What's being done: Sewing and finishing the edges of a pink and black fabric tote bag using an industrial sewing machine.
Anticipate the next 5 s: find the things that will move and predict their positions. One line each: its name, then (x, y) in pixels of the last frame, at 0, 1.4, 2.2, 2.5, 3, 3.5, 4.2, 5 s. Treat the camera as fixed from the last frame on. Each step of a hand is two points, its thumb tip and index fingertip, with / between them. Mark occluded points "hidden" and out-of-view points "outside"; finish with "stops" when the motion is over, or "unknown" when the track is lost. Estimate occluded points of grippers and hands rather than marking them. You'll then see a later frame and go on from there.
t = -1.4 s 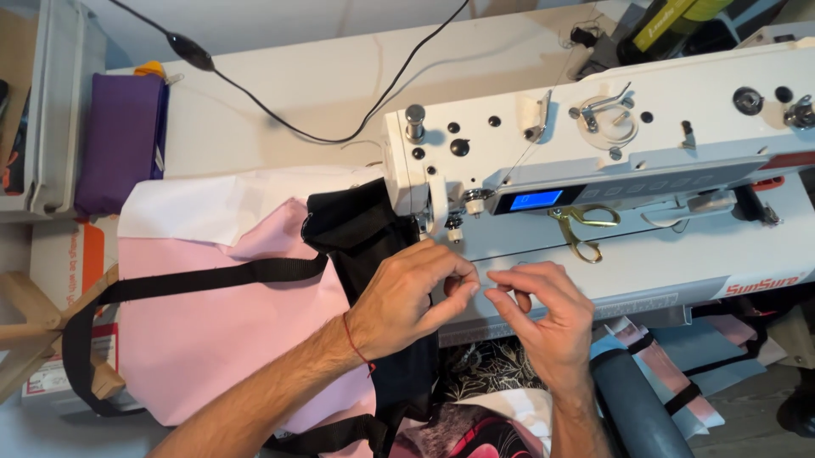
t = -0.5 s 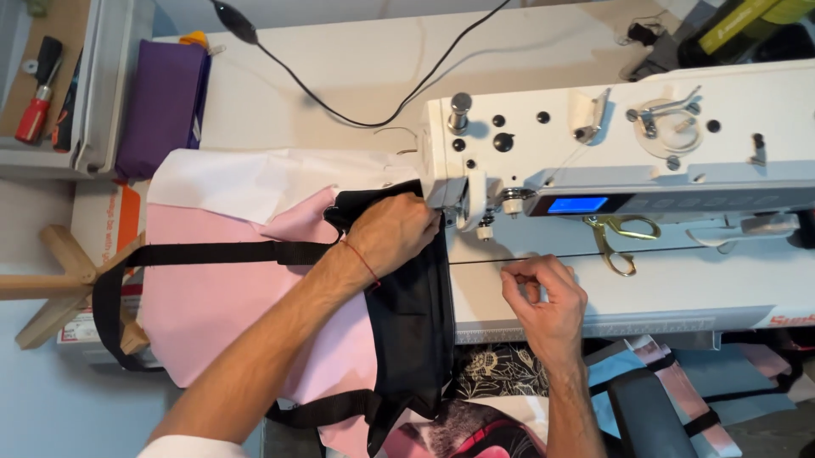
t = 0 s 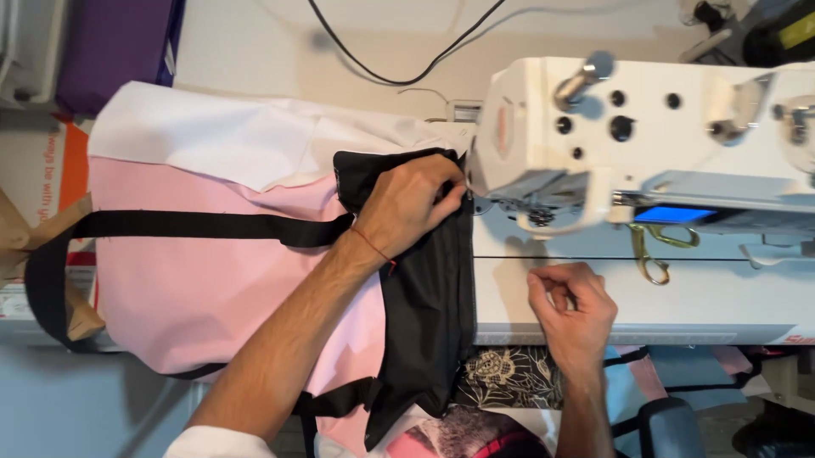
gold-handled scissors: (649, 247) hidden hidden (629, 275) (503, 309) (477, 275) (483, 282) (618, 268)
pink, white and black tote bag: (280, 261) (241, 178) (239, 183) (237, 195) (246, 191) (255, 195) (257, 192) (252, 197)
dark sewing thread: (466, 192) (492, 187) (473, 175) (482, 187) (483, 186) (483, 182) (487, 181) (465, 168)
left hand: (460, 191)/(456, 180) (451, 190)/(443, 187) (462, 189)/(458, 185) (472, 201)/(468, 194) (474, 208)/(469, 200) (475, 204)/(467, 197) (478, 206)/(470, 196) (449, 178)/(446, 177)
right hand: (531, 278)/(539, 271) (504, 228)/(517, 213) (654, 279)/(663, 266) (644, 283)/(662, 258) (524, 335)/(494, 323) (503, 317)/(472, 319) (491, 321)/(473, 313) (622, 286)/(658, 262)

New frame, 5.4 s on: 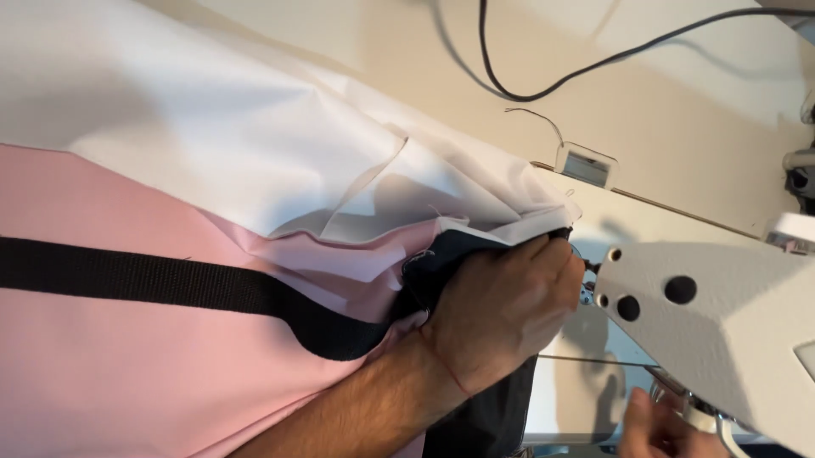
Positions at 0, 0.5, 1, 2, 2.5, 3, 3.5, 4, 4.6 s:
pink, white and black tote bag: (255, 280) (267, 256) (275, 258) (276, 265) (275, 262) (262, 273) (245, 273) (315, 328) (343, 336)
dark sewing thread: (586, 274) (579, 267) (574, 264) (565, 265) (571, 277) (577, 291) (571, 299) (569, 345) (586, 318)
left hand: (560, 291)/(551, 289) (542, 282)/(534, 284) (544, 281)/(537, 275) (539, 283)/(529, 277) (542, 280)/(529, 280) (549, 303)/(545, 295) (579, 310)/(560, 293) (573, 310)/(586, 294) (565, 312)/(578, 278)
right hand: (642, 397)/(682, 371) (605, 372)/(630, 356) (599, 357)/(623, 349) (583, 336)/(601, 330) (568, 412)/(592, 395) (560, 431)/(577, 419) (552, 358)/(561, 350) (619, 372)/(616, 368) (618, 366)/(607, 347)

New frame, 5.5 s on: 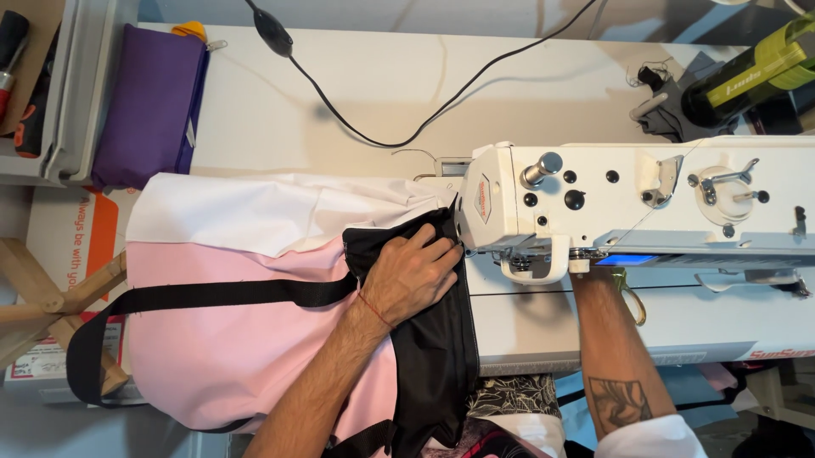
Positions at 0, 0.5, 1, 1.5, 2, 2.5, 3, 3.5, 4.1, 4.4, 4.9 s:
pink, white and black tote bag: (293, 305) (305, 308) (301, 319) (302, 326) (300, 333) stops
dark sewing thread: hidden hidden hidden hidden (507, 274) (490, 279) (475, 303) (496, 264) (485, 260) (486, 258) (494, 259)
left hand: (452, 277)/(452, 252) (452, 281)/(454, 256) (449, 292)/(453, 265) (462, 281)/(460, 265) (501, 290)/(479, 265) (473, 281)/(472, 284) (472, 341)/(453, 333) (509, 279)/(470, 275) (492, 275)/(460, 271) (494, 276)/(460, 274) (498, 272)/(461, 267)
right hand: (504, 222)/(507, 203) (489, 179)/(489, 157) (540, 166)/(514, 138) (516, 258)/(521, 240) (504, 279)/(524, 257) (504, 288)/(519, 274) (514, 285)/(496, 280) (484, 264)/(465, 254) (491, 266)/(479, 261) (483, 262)/(467, 259) (489, 260)/(468, 251)

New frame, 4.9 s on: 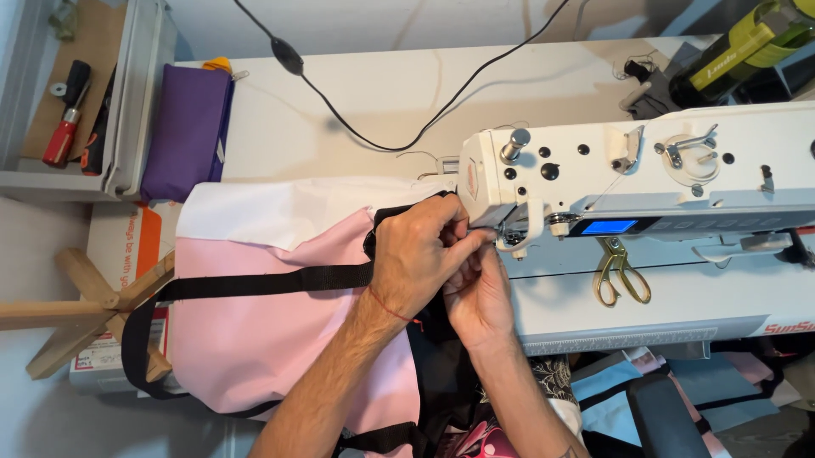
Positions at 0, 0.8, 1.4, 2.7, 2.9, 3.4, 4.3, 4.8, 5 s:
dark sewing thread: (489, 232) (479, 236) (492, 270) (476, 249) (478, 278) (462, 281) (475, 267) (511, 271) (522, 277)
left hand: (488, 237)/(453, 234) (477, 236)/(450, 237) (473, 290)/(468, 282) (444, 269)/(450, 239) (449, 282)/(445, 271) (451, 303)/(444, 297) (461, 299)/(461, 265) (511, 286)/(511, 270) (511, 282)/(508, 272)
right hand: (488, 238)/(469, 231) (494, 245)/(486, 246) (495, 304)/(504, 311) (474, 263)/(474, 257) (476, 289)/(476, 281) (464, 294)/(463, 275) (482, 291)/(482, 286) (526, 280)/(520, 271) (544, 285)/(546, 271)

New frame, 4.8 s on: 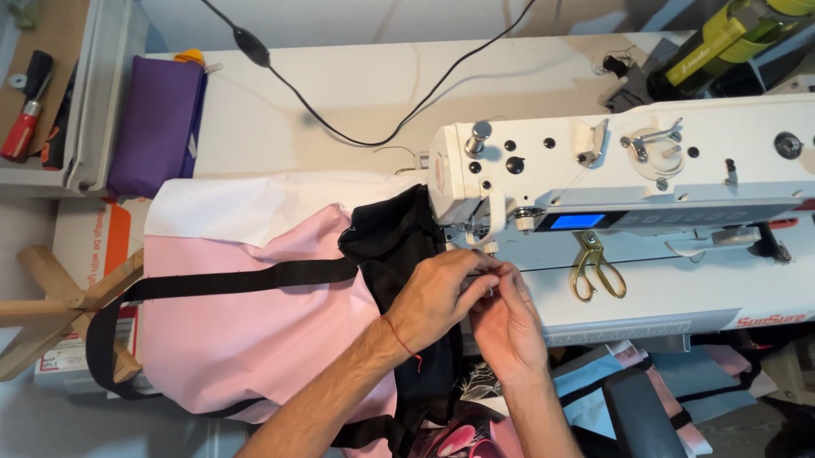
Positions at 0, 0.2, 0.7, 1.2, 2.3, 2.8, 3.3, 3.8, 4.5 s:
gold-handled scissors: (591, 258) (591, 258) (593, 278) (509, 324) (525, 323) (559, 252) (567, 285) stops
dark sewing thread: (494, 267) (505, 273) (492, 265) (494, 263) (491, 263) (492, 274) (474, 292) (467, 291) (443, 246)
left hand: (493, 283)/(493, 267) (493, 279)/(490, 269) (487, 278)/(487, 270) (490, 276)/(485, 264) (490, 270)/(483, 259) (482, 300)/(486, 286) (463, 313)/(462, 298) (455, 304)/(451, 291) (435, 264)/(423, 263)
right hand: (509, 275)/(503, 266) (528, 280)/(529, 266) (595, 307)/(621, 278) (551, 349)/(487, 346) (522, 342)/(510, 334) (536, 292)/(546, 259) (471, 308)/(470, 290) (469, 303)/(469, 300) (456, 253)/(461, 244)

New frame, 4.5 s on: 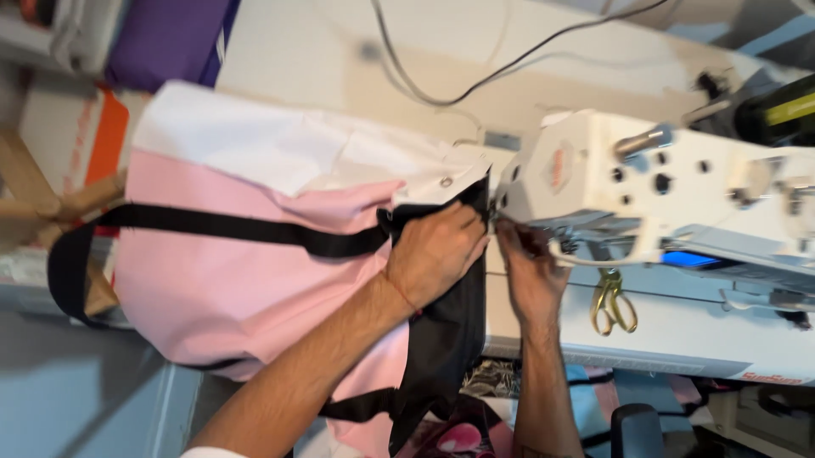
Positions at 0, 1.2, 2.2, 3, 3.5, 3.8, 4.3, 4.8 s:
pink, white and black tote bag: (299, 254) (269, 242) (272, 239) stops
dark sewing thread: (492, 223) (498, 207) (496, 203) (494, 201) (494, 197) (495, 199) (493, 198) (494, 208)
left hand: (485, 242)/(470, 238) (479, 214)/(475, 205) (485, 219)/(476, 203) (480, 204)/(475, 199) (486, 209)/(475, 197) (483, 203)/(476, 198) (484, 203)/(475, 196) (483, 218)/(478, 204)
right hand: (500, 232)/(506, 223) (496, 220)/(503, 216) (498, 213)/(503, 209) (497, 209)/(506, 205) (498, 210)/(513, 200) (498, 209)/(510, 200) (496, 209)/(513, 200) (493, 223)/(516, 211)

